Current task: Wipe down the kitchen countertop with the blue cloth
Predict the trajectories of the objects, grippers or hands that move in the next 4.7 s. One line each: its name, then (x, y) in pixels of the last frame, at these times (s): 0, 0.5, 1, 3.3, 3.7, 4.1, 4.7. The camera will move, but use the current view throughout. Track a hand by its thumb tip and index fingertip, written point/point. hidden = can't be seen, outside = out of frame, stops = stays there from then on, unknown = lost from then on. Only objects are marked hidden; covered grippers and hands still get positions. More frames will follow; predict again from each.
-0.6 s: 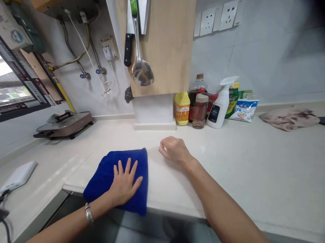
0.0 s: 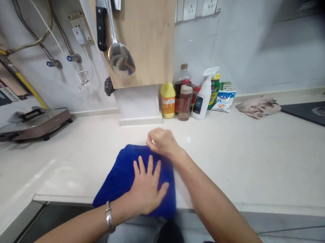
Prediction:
blue cloth: (138, 181) (128, 181) (77, 174) (101, 132) (100, 146) (125, 145) (169, 164)
left hand: (167, 184)/(160, 162) (149, 186)/(152, 164) (98, 165)/(103, 154) (116, 128)/(116, 123) (122, 140)/(120, 133) (147, 139)/(141, 131) (191, 171)/(191, 155)
right hand: (150, 138)/(151, 140) (160, 135)/(161, 138) (160, 140)/(161, 144) (135, 165)/(138, 170) (143, 149)/(144, 153) (149, 137)/(148, 140) (170, 137)/(167, 141)

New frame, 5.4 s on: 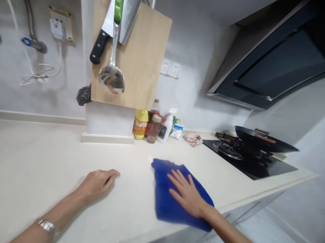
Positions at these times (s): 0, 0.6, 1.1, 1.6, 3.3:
blue cloth: (180, 193) (224, 182) (216, 169) (184, 155) (182, 206)
left hand: (112, 176)/(119, 175) (118, 192)/(127, 186) unknown
right hand: (170, 191)/(167, 176) (215, 175)/(215, 168) (203, 158)/(208, 159) (174, 151)/(177, 146) (185, 236)/(176, 203)

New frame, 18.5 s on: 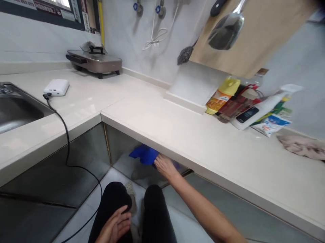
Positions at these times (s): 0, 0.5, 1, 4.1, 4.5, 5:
blue cloth: (150, 156) (181, 173) (193, 182) (240, 201) (210, 184) (171, 166)
left hand: (121, 211)/(126, 207) (130, 216)/(132, 210) unknown
right hand: (155, 163)/(151, 162) (189, 179)/(186, 182) (205, 190)/(202, 195) (250, 211)/(246, 202) (214, 194)/(210, 188) (167, 173)/(166, 169)

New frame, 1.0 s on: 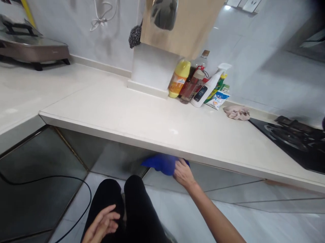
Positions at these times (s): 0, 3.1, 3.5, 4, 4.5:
blue cloth: (165, 164) (201, 168) (178, 162) (142, 156) (108, 150)
right hand: (175, 169)/(172, 173) (208, 173)/(205, 167) (181, 169)/(178, 165) (139, 164)/(138, 160) (108, 158)/(108, 157)

